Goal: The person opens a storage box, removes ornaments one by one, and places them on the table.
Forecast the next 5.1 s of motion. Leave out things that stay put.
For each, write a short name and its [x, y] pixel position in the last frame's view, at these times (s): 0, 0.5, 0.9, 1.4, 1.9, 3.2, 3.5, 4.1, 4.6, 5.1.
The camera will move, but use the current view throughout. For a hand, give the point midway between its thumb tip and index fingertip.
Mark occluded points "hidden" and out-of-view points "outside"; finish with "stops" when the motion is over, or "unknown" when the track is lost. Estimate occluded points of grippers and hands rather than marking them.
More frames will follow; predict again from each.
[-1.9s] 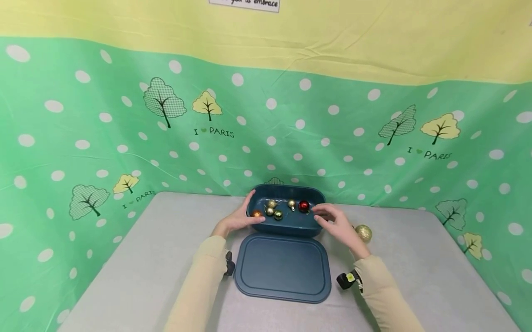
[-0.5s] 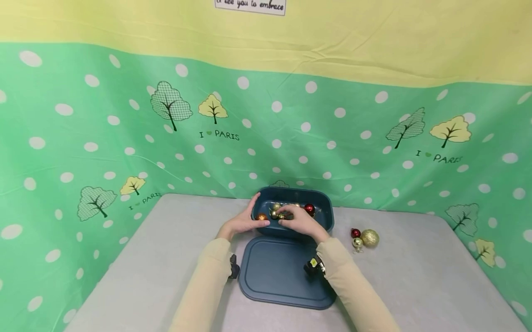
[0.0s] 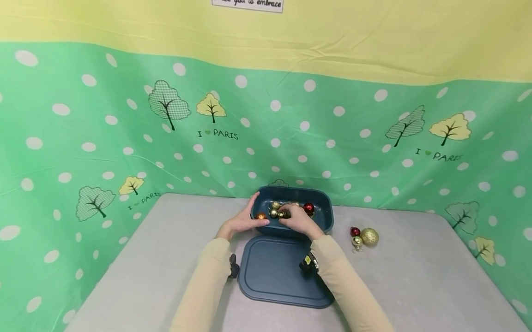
small shiny gold ball ornament: [281, 216] [278, 217] [278, 221] [278, 221] [279, 213] [355, 236] [369, 245] [373, 251] [368, 250] [368, 250]
right hand: [275, 218] [274, 220] [274, 224] [274, 222] [277, 213] [353, 238] [370, 246] [376, 254] [378, 250] [370, 241]

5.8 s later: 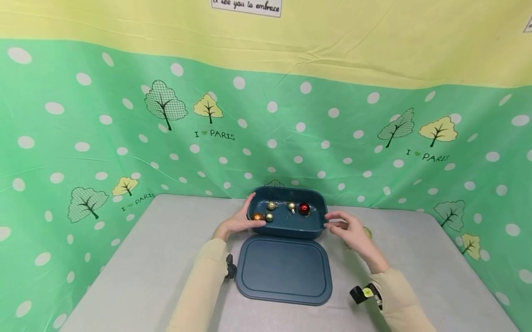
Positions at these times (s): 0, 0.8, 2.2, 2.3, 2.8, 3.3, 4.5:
orange ball ornament: [257, 218] [257, 218] [257, 218] [257, 218] [259, 219] [261, 218] [300, 219]
right hand: [325, 223] [285, 215] [257, 216] [256, 217] [256, 223] [259, 218] [299, 217]

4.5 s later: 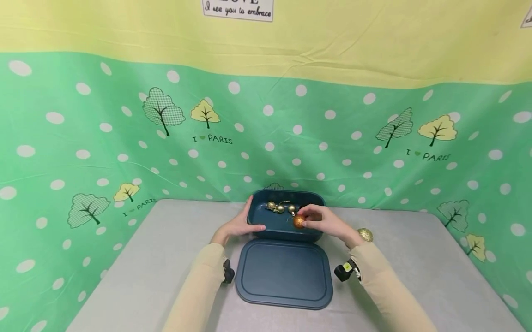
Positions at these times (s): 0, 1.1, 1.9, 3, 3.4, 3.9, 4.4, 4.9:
orange ball ornament: [298, 221] [341, 227] [375, 234] [378, 242] stops
right hand: [298, 220] [343, 227] [379, 236] [387, 239] [384, 232] [358, 229] [337, 222] [319, 215]

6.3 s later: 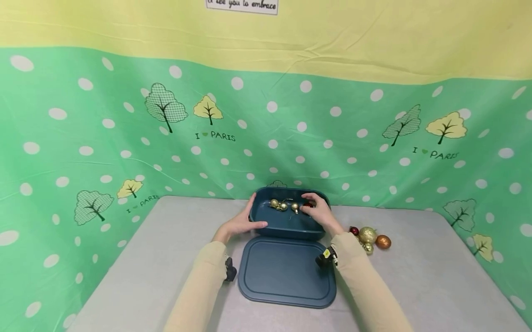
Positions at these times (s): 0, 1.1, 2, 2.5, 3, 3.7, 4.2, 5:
shiny red ball ornament: [309, 207] [303, 226] [296, 224] [302, 218] [313, 216] [338, 222] [361, 229] [396, 241]
right hand: [300, 202] [289, 219] [290, 226] [297, 218] [308, 214] [335, 220] [360, 228] [394, 239]

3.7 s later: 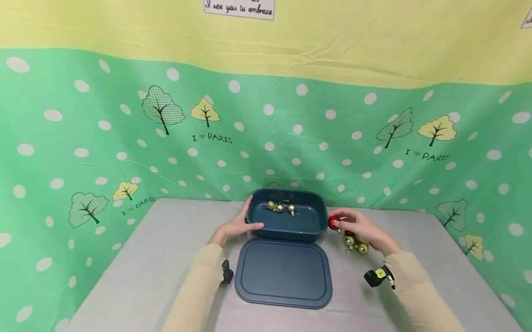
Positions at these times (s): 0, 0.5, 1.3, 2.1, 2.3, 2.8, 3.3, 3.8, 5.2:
shiny red ball ornament: [333, 222] [357, 229] [390, 240] stops
right hand: [331, 221] [355, 228] [388, 239] [388, 234] [392, 232] [384, 223] [363, 223] [335, 220] [296, 205]

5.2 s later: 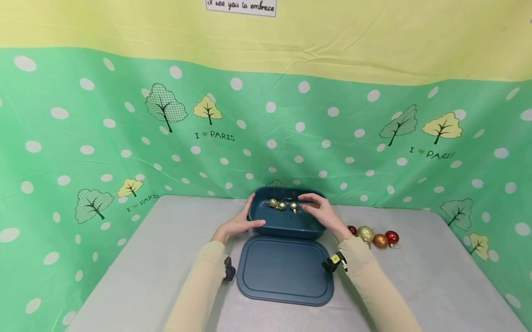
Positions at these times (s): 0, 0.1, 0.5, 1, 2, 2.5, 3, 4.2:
small pale gold ball ornament: [293, 206] [293, 206] [293, 206] [292, 206] [291, 209] [292, 205] [301, 208] [344, 222]
right hand: [298, 203] [297, 202] [291, 201] [286, 202] [286, 210] [288, 206] [297, 209] [342, 224]

